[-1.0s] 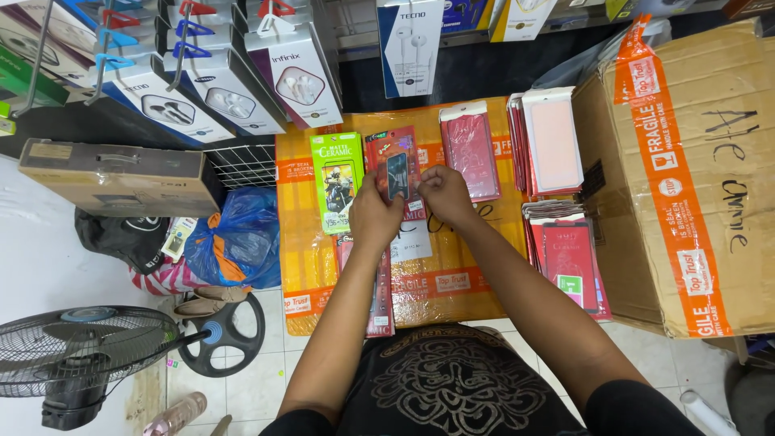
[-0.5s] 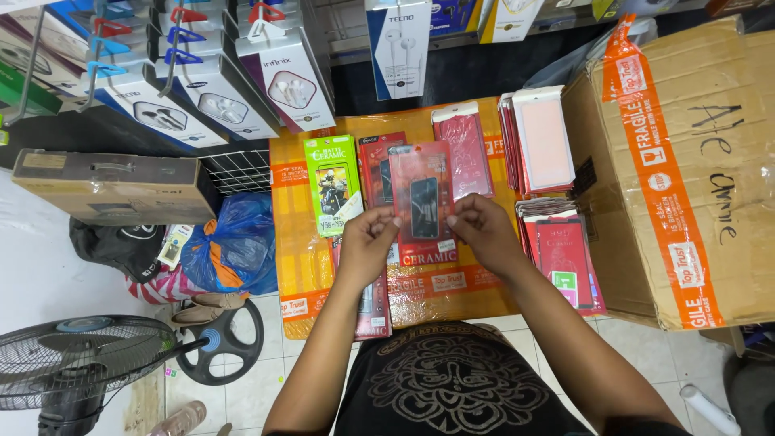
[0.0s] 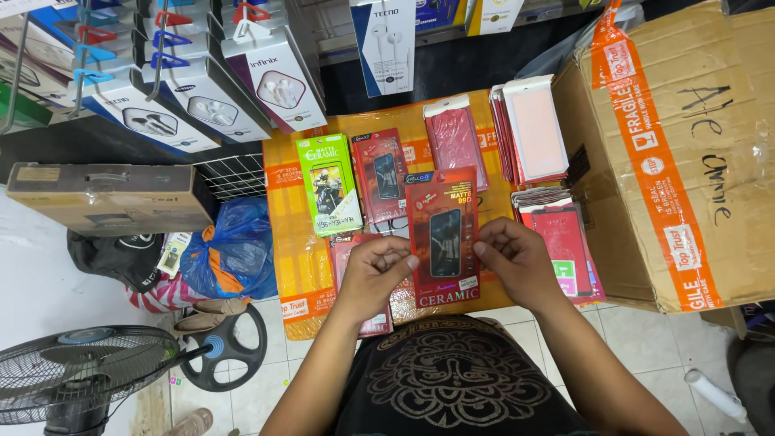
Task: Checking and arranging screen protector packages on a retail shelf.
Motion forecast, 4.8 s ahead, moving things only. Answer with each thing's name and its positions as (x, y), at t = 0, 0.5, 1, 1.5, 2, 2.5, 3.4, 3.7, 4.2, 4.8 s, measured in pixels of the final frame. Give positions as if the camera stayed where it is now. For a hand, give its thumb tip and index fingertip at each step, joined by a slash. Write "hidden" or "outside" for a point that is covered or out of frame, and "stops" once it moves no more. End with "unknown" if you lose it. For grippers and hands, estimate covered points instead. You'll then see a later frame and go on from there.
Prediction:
red ceramic screen protector package sleeve: (443, 237) (441, 246) (435, 240) (426, 233) (430, 240) (435, 245) (436, 249) stops
left hand: (413, 264)/(414, 252) (437, 257)/(425, 249) (418, 254)/(408, 239) (432, 272)/(390, 209) (436, 274)/(400, 213) (437, 276)/(413, 218) (436, 273)/(416, 224) (434, 274)/(418, 226) (435, 274)/(416, 221) (450, 284)/(418, 218)
right hand: (479, 247)/(478, 243) (464, 253)/(448, 241) (468, 244)/(465, 243) (446, 260)/(445, 239) (452, 255)/(464, 224) (465, 253)/(475, 227) (470, 253)/(470, 243) (464, 257)/(462, 249) (484, 239)/(487, 235) (488, 222)/(491, 218)

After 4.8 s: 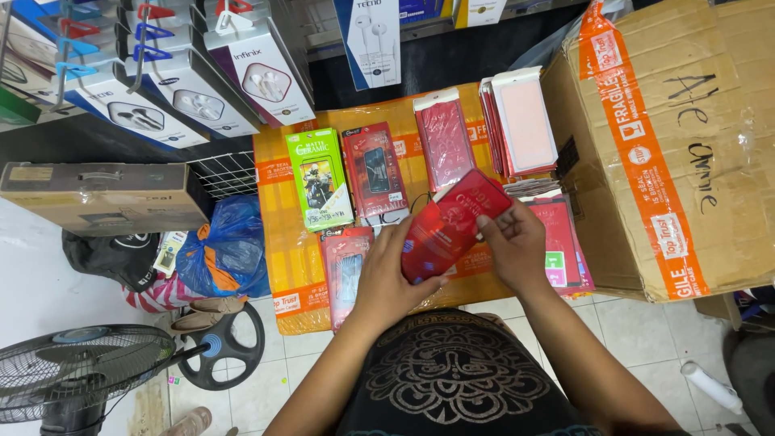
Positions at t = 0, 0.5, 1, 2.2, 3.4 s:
red ceramic screen protector package sleeve: (430, 247) (453, 264) (444, 258) (451, 243) (443, 148)
red screen protector in clear wrap: (470, 206) (484, 198) (536, 171) (450, 249) (444, 154)
left hand: (444, 280)/(411, 215) (422, 266)/(432, 238) (411, 260)/(421, 238) (427, 257)/(428, 236) (430, 162)/(424, 153)
right hand: (482, 218)/(484, 213) (520, 181)/(526, 183) (597, 171)/(600, 186) (477, 215)/(481, 213) (465, 141)/(470, 136)

